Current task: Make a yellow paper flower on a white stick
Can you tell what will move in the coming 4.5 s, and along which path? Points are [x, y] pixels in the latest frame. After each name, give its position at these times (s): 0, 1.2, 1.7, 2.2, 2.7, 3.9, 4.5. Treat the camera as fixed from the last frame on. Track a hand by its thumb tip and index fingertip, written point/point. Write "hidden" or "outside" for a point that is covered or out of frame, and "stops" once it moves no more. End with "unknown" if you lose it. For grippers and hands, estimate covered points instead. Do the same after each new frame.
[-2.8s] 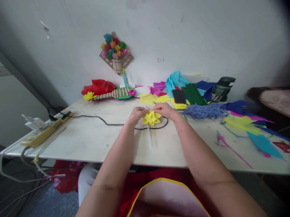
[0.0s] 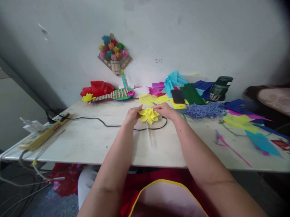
left hand: [144, 105]/[142, 109] [147, 110]/[146, 111] [147, 113]/[146, 113] [146, 113]/[146, 112] [145, 114]/[146, 113] [150, 112]/[147, 114] [151, 112]/[149, 113]

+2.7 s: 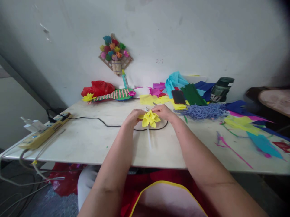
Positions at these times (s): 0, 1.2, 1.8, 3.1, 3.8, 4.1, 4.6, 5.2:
yellow paper flower: [150, 119] [152, 118] [153, 117] [151, 107] stops
left hand: [146, 114]/[147, 114] [151, 112]/[148, 114] [152, 113]/[150, 113] [151, 111]/[146, 102] [151, 110]/[149, 104] stops
right hand: [153, 112]/[149, 114] [154, 112]/[149, 112] [155, 112]/[150, 112] [156, 104]/[152, 106] [155, 105]/[153, 108] [155, 105]/[152, 107] [155, 105]/[150, 104] [156, 106]/[154, 106]

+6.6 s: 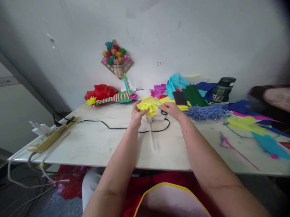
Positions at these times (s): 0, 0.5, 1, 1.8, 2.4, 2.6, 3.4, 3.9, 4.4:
yellow paper flower: [148, 108] [152, 108] [153, 118] [152, 122] [151, 118] stops
left hand: [149, 110]/[141, 101] [153, 112]/[146, 102] [147, 105]/[152, 111] [152, 113]/[150, 116] [149, 112]/[147, 114] stops
right hand: [159, 106]/[166, 111] [159, 105]/[164, 108] [156, 109]/[164, 110] [152, 111]/[156, 114] [155, 108]/[157, 111] [154, 108]/[154, 110] [154, 109]/[151, 108] stops

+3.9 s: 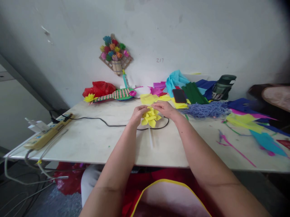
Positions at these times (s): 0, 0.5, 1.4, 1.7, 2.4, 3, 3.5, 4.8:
right hand: [153, 107]/[149, 107] [152, 108]/[148, 107] [152, 109]/[147, 107] [152, 108]/[149, 109] [152, 109]/[149, 110] [152, 109]/[150, 110] [152, 109]/[153, 113] [154, 113]/[154, 113]

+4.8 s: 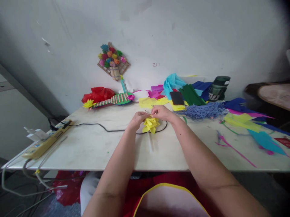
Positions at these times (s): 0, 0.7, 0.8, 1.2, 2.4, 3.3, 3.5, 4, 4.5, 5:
left hand: [151, 115]/[149, 118] [150, 116]/[149, 118] [150, 116]/[149, 119] [149, 111]/[149, 117] [151, 113]/[147, 118] [148, 111]/[148, 116] [150, 112]/[149, 116] [149, 109]/[148, 115] stops
right hand: [152, 116]/[152, 117] [151, 115]/[152, 117] [151, 115]/[152, 118] [152, 115]/[153, 117] [152, 116]/[152, 118] [154, 112]/[152, 114] stops

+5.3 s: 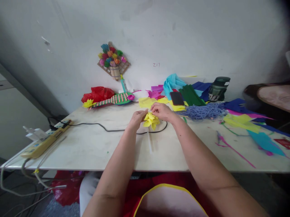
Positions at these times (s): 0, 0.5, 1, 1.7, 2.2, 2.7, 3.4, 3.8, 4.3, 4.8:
yellow paper flower: [151, 120] [152, 121] [151, 121] [152, 121] [151, 119] [150, 113] [150, 107] stops
left hand: [149, 110]/[147, 117] [151, 111]/[147, 118] [150, 112]/[145, 119] [151, 112]/[147, 118] [149, 110]/[149, 115] [149, 112]/[150, 108] [155, 115]/[150, 105] [153, 114]/[149, 106] [152, 114]/[149, 105] [151, 114]/[148, 105]
right hand: [154, 113]/[153, 115] [153, 114]/[152, 115] [152, 113]/[150, 116] [154, 114]/[153, 116] [154, 113]/[153, 115] [156, 109]/[155, 110] [156, 106]/[157, 108] [157, 106]/[157, 108] [155, 105]/[154, 106] [155, 105]/[154, 107]

